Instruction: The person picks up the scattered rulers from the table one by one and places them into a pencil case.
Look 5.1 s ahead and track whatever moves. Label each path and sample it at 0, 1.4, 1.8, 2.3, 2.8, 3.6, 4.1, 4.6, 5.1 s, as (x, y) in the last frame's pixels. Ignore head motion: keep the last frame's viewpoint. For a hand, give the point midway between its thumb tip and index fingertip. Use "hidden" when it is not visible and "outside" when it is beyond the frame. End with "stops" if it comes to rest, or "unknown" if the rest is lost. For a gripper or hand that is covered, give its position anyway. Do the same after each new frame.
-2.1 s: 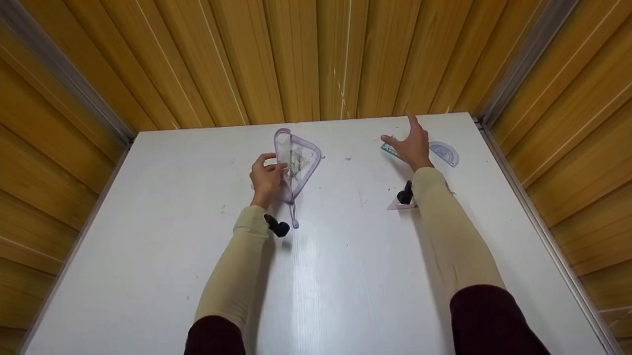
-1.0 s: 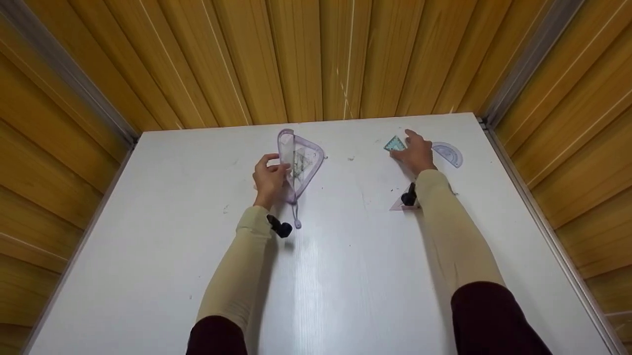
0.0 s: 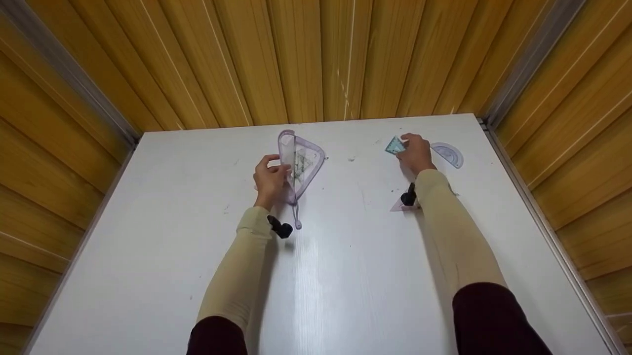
teal transparent triangle ruler: (397, 147) (399, 149) (400, 145) (402, 140) (402, 139) (391, 136) (379, 135) (367, 135) (359, 135)
right hand: (404, 149) (408, 150) (409, 144) (411, 138) (412, 136) (400, 133) (388, 132) (376, 132) (368, 131)

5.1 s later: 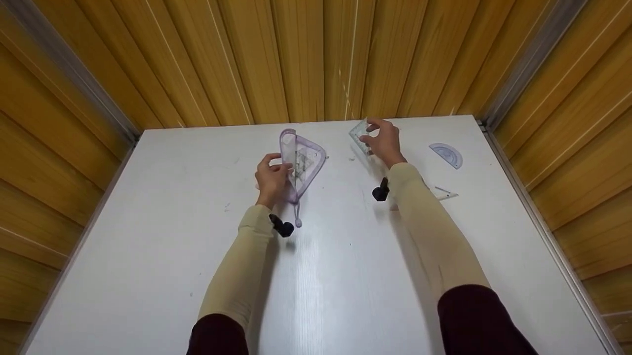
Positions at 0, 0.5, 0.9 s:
teal transparent triangle ruler: (360, 135) (351, 136) (339, 138)
right hand: (369, 132) (359, 133) (348, 136)

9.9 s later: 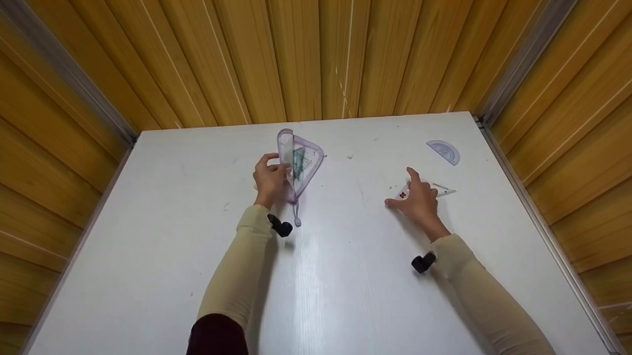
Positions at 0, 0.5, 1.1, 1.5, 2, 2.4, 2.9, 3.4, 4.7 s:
pink transparent triangle ruler: (403, 196) (403, 196) (398, 188) (397, 185) (394, 183) (393, 185) (392, 185) (392, 181) (386, 166)
right hand: (404, 188) (404, 189) (400, 186) (399, 183) (397, 185) (397, 185) (400, 184) (401, 179) (397, 165)

